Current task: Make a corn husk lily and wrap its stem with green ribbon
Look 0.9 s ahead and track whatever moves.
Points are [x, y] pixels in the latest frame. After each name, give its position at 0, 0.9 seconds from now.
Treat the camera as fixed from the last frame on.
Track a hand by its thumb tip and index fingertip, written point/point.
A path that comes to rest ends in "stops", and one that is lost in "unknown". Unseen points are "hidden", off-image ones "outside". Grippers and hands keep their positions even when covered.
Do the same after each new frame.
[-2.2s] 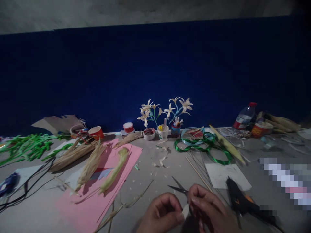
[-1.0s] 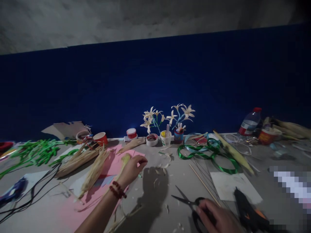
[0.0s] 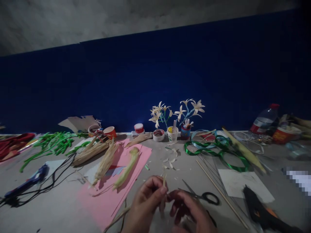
narrow corn husk strip: [164, 191] [180, 200]
left hand: [163, 188]/[158, 194] [170, 184]/[167, 190]
right hand: [173, 229]/[170, 201] [177, 214]/[178, 218]

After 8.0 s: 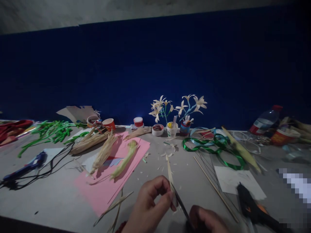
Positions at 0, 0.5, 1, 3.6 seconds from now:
narrow corn husk strip: [171, 180] [170, 182] [159, 182] [175, 183]
left hand: [175, 190]/[171, 202] [175, 190]/[171, 202] [163, 185]/[158, 195] [179, 185]/[176, 191]

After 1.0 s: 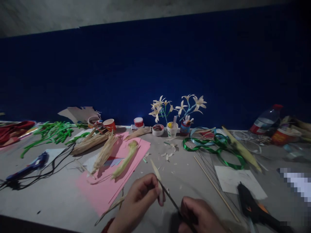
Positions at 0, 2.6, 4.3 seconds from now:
narrow corn husk strip: [159, 181] [174, 182] [175, 188]
left hand: [162, 185]/[158, 194] [179, 184]/[176, 190] [181, 189]/[176, 194]

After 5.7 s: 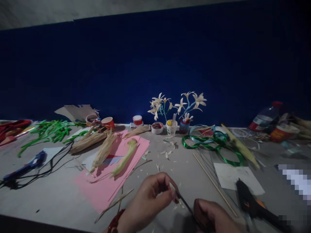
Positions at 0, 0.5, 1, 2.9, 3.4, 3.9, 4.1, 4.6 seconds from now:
black-handled scissors: hidden hidden [183, 209] hidden hidden [191, 198] [203, 184] [203, 188]
narrow corn husk strip: [173, 190] [173, 191] [162, 195] [175, 187] [175, 186] [176, 187] [184, 198] [183, 195]
left hand: [180, 190]/[173, 196] [180, 192]/[172, 197] [166, 196]/[162, 201] [175, 184]/[172, 192] [176, 185]/[172, 192] [177, 185]/[172, 193] [183, 197]/[177, 201] [183, 191]/[179, 196]

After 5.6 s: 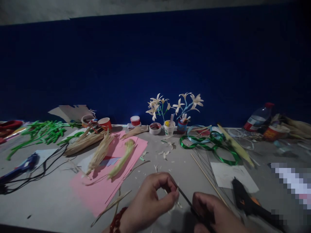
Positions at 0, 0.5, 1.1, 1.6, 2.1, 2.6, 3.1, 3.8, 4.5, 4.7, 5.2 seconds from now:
black-handled scissors: [192, 207] [192, 207] [195, 184] [196, 185] [196, 182] stops
narrow corn husk strip: [176, 192] [176, 192] [175, 190] [179, 193] [185, 207] [183, 193] [181, 191] [184, 188] [188, 187] [186, 189] [208, 188]
left hand: [176, 192]/[173, 198] [177, 192]/[173, 198] [179, 186]/[173, 192] [180, 188]/[176, 193] [186, 201]/[185, 207] [179, 192]/[178, 198] [173, 193]/[175, 199] [170, 188]/[174, 193] [177, 189]/[180, 190] [178, 190]/[185, 196] [171, 192]/[178, 199]
right hand: [193, 231]/[205, 219] [199, 230]/[205, 218] [194, 188]/[202, 194] [201, 192]/[205, 191] [189, 199]/[185, 199] [187, 193]/[190, 196] [186, 192]/[186, 200] [192, 191]/[194, 200] [196, 188]/[196, 196] [193, 191]/[192, 197] [202, 185]/[200, 189]

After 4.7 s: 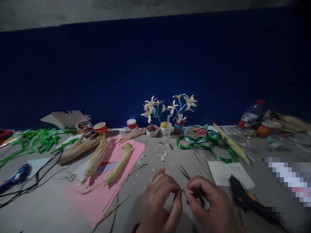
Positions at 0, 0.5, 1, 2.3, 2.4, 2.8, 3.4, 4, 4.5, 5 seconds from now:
narrow corn husk strip: [184, 190] [205, 187] [184, 191] [183, 193] [182, 192] [185, 191] [186, 190] [189, 190] [201, 189] [201, 184]
left hand: [175, 192]/[182, 197] [169, 195]/[175, 202] [171, 194]/[178, 203] [174, 195]/[181, 199] [171, 193]/[179, 197] [175, 194]/[182, 195] [174, 191]/[180, 195] [177, 193]/[184, 196] [171, 195]/[176, 199] [173, 196]/[178, 201]
right hand: [190, 192]/[190, 198] [199, 185]/[197, 189] [193, 187]/[191, 193] [188, 194]/[187, 204] [189, 194]/[188, 204] [190, 192]/[189, 202] [194, 190]/[193, 200] [191, 191]/[190, 197] [200, 185]/[197, 188] [198, 183]/[197, 187]

